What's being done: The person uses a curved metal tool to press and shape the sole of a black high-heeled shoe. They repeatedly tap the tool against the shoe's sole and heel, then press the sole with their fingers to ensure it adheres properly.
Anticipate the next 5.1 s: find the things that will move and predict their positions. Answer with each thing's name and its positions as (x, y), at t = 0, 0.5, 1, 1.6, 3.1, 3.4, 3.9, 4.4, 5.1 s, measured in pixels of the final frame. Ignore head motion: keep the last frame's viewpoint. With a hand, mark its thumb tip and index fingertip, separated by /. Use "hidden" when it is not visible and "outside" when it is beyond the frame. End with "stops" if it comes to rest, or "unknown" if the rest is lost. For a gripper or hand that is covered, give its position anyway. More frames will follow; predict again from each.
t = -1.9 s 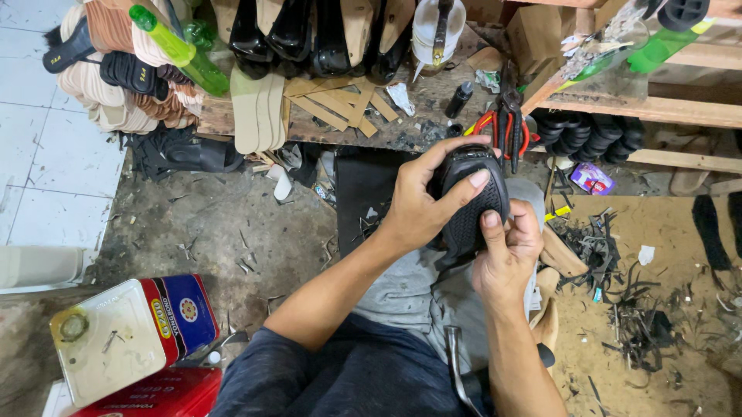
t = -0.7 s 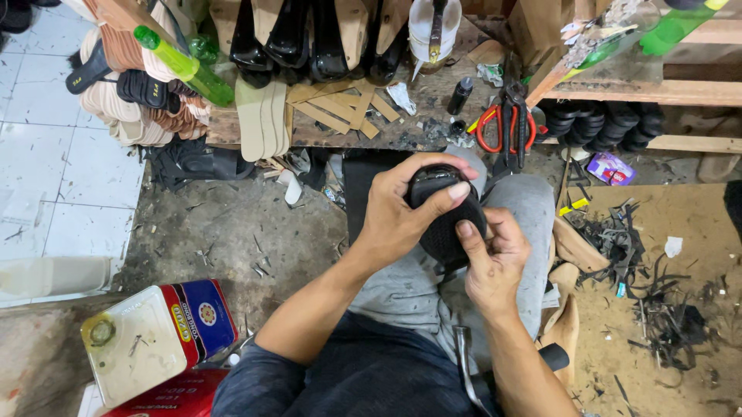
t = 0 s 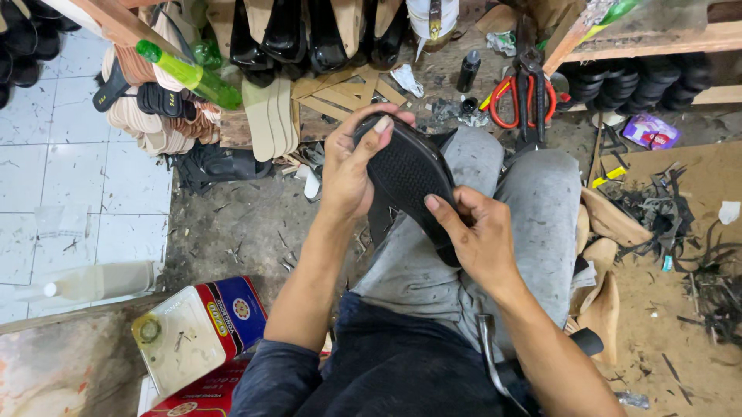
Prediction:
black shoe on a wooden last: (413, 183) (417, 169) (444, 144) (429, 155) (482, 284) (479, 284) (479, 285) (482, 277) (525, 188)
left hand: (388, 127)/(395, 109) (392, 107)/(402, 92) (420, 69)/(429, 61) (435, 146)/(403, 91) (472, 276)/(468, 251) (471, 276)/(466, 250) (471, 281)/(463, 256) (485, 267)/(486, 216) (538, 234)/(560, 172)
right hand: (432, 200)/(448, 222) (437, 179)/(448, 200) (457, 143)/(456, 159) (444, 157)/(447, 175) (487, 291)/(518, 260) (485, 290)/(515, 261) (484, 293)/(518, 265) (491, 287)/(551, 209) (537, 228)/(564, 208)

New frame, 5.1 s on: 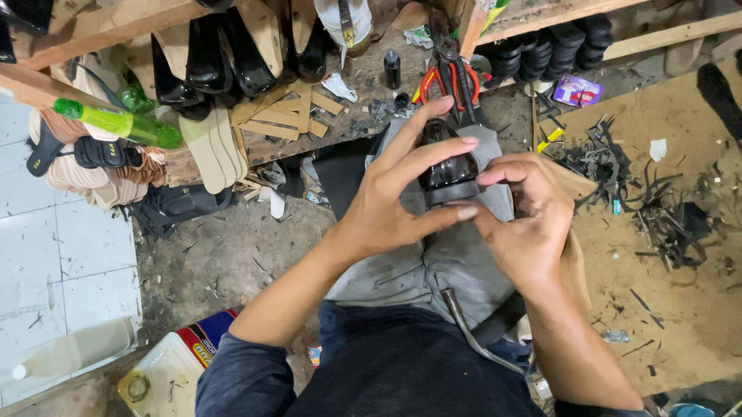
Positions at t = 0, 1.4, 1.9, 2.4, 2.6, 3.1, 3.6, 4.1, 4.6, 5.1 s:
black shoe on a wooden last: (448, 168) (420, 175) (430, 185) (433, 186) (432, 185) (427, 186) (433, 183) (432, 186) (435, 189) (432, 192)
left hand: (466, 208)/(466, 147) (403, 198)/(393, 165) (414, 204)/(400, 173) (415, 204)/(400, 178) (415, 204)/(400, 178) (412, 209)/(399, 178) (439, 204)/(433, 170) (459, 209)/(460, 165) (463, 204)/(466, 169) (476, 206)/(477, 175)
right hand: (471, 202)/(487, 179) (403, 203)/(430, 175) (424, 207)/(436, 197) (424, 203)/(435, 193) (425, 202)/(435, 188) (450, 207)/(461, 185) (454, 206)/(465, 191) (479, 205)/(484, 191) (486, 206)/(499, 182) (488, 205)/(500, 177)

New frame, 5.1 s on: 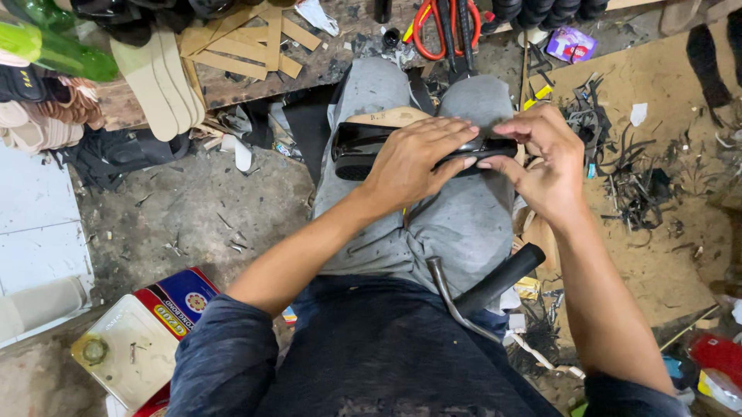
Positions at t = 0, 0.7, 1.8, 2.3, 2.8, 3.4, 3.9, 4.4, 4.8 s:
black shoe on a wooden last: (422, 147) (419, 148) (433, 141) (414, 141) (410, 129) (415, 127) (417, 136) (424, 139) (419, 142)
left hand: (469, 165)/(474, 130) (470, 173)/(477, 125) (427, 171)/(432, 124) (407, 168)/(400, 121) (386, 152)/(384, 116) (412, 162)/(407, 139) (431, 166)/(420, 150) (437, 160)/(420, 146) (434, 160)/(421, 144)
right hand: (482, 164)/(499, 133) (488, 154)/(490, 131) (443, 165)/(459, 152) (419, 160)/(440, 144) (403, 154)/(439, 101) (457, 160)/(474, 135) (464, 166)/(486, 145) (460, 168)/(463, 125) (450, 158)/(456, 126)

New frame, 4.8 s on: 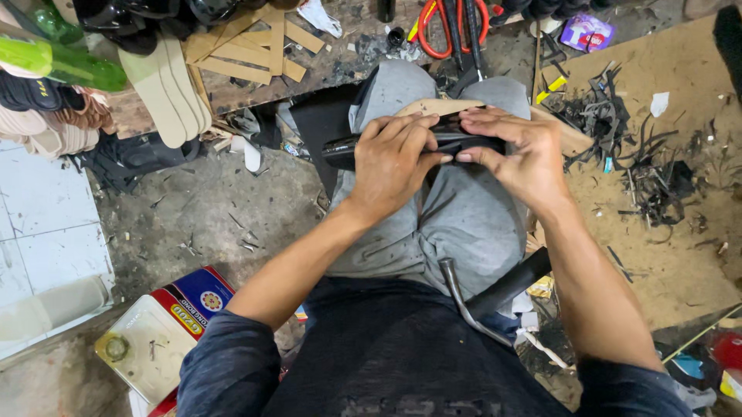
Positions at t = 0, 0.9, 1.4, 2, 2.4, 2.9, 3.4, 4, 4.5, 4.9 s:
black shoe on a wooden last: (427, 141) (423, 136) (423, 130) (416, 136) (412, 133) (404, 138) (403, 128) (392, 158) (412, 214) (417, 221)
curved metal hammer with black handle: (473, 316) (473, 316) (473, 316) (473, 316) (473, 316) (473, 316) (473, 316) (473, 316) (492, 300) (500, 228)
left hand: (442, 159)/(429, 143) (424, 157)/(414, 145) (409, 161)/(411, 137) (411, 159)/(405, 145) (399, 160)/(390, 122) (385, 147)/(388, 119) (359, 130)/(365, 107) (312, 65)/(397, 69) (412, 128)/(446, 130) (430, 126)/(457, 155)
right hand: (459, 157)/(464, 123) (442, 153)/(446, 117) (439, 153)/(442, 111) (424, 158)/(429, 121) (412, 161)/(411, 119) (415, 155)/(409, 116) (437, 152)/(426, 98) (448, 228)/(436, 196) (491, 305)/(488, 280) (493, 218)/(481, 200)

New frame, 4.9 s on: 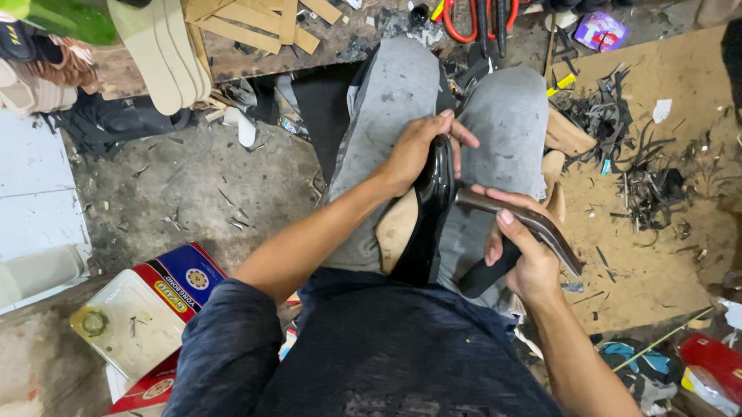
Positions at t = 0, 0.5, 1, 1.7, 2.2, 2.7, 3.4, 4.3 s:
black shoe on a wooden last: (422, 211) (428, 227) (432, 230) (439, 233) (431, 207) (498, 121) (485, 173) (478, 187)
curved metal hammer with black handle: (517, 226) (520, 213) (522, 212) (531, 168) (528, 130) (602, 210) (623, 323) (618, 339)
left hand: (446, 113)/(469, 146) (442, 122)/(464, 161) (451, 131)/(475, 173) (457, 141)/(480, 181) (449, 95)/(484, 127) (566, 1)/(610, 47) (566, 132)/(570, 172) (557, 192)/(550, 216)
right hand: (504, 215)/(492, 194) (489, 217)/(484, 201) (501, 208)/(497, 199) (498, 182)/(495, 166) (508, 138)/(497, 124) (595, 197)/(596, 163) (569, 269)/(577, 245) (553, 284)/(563, 258)

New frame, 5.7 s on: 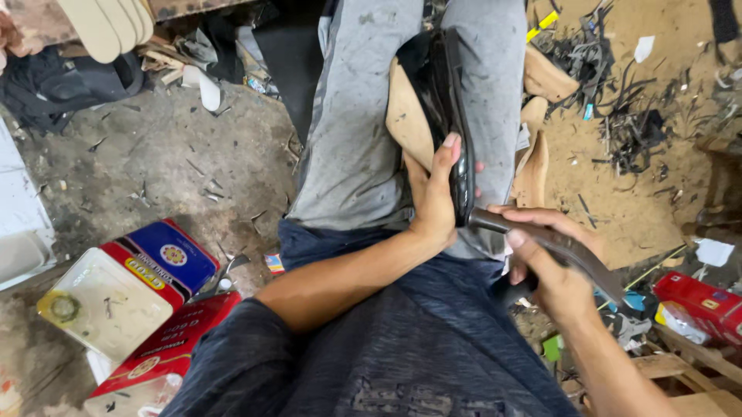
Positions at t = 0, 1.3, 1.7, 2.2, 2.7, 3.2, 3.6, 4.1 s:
black shoe on a wooden last: (438, 122) (436, 133) (439, 141) (440, 151) (442, 151) (419, 167) stops
curved metal hammer with black handle: (547, 247) (545, 224) (546, 204) (546, 167) (541, 117) (516, 180) (512, 177) (515, 165)
left hand: (451, 141)/(438, 138) (458, 177)/(421, 142) (460, 185)/(422, 150) (462, 193)/(428, 158) (463, 192)/(431, 161) (413, 134)/(415, 90) (442, 112)/(443, 101) (439, 125)/(442, 112)
right hand: (514, 237)/(511, 218) (509, 210)/(509, 196) (521, 190)/(516, 180) (514, 155)/(511, 150) (509, 108)/(507, 104) (518, 166)/(502, 152) (505, 165)/(497, 153) (505, 160)/(495, 150)

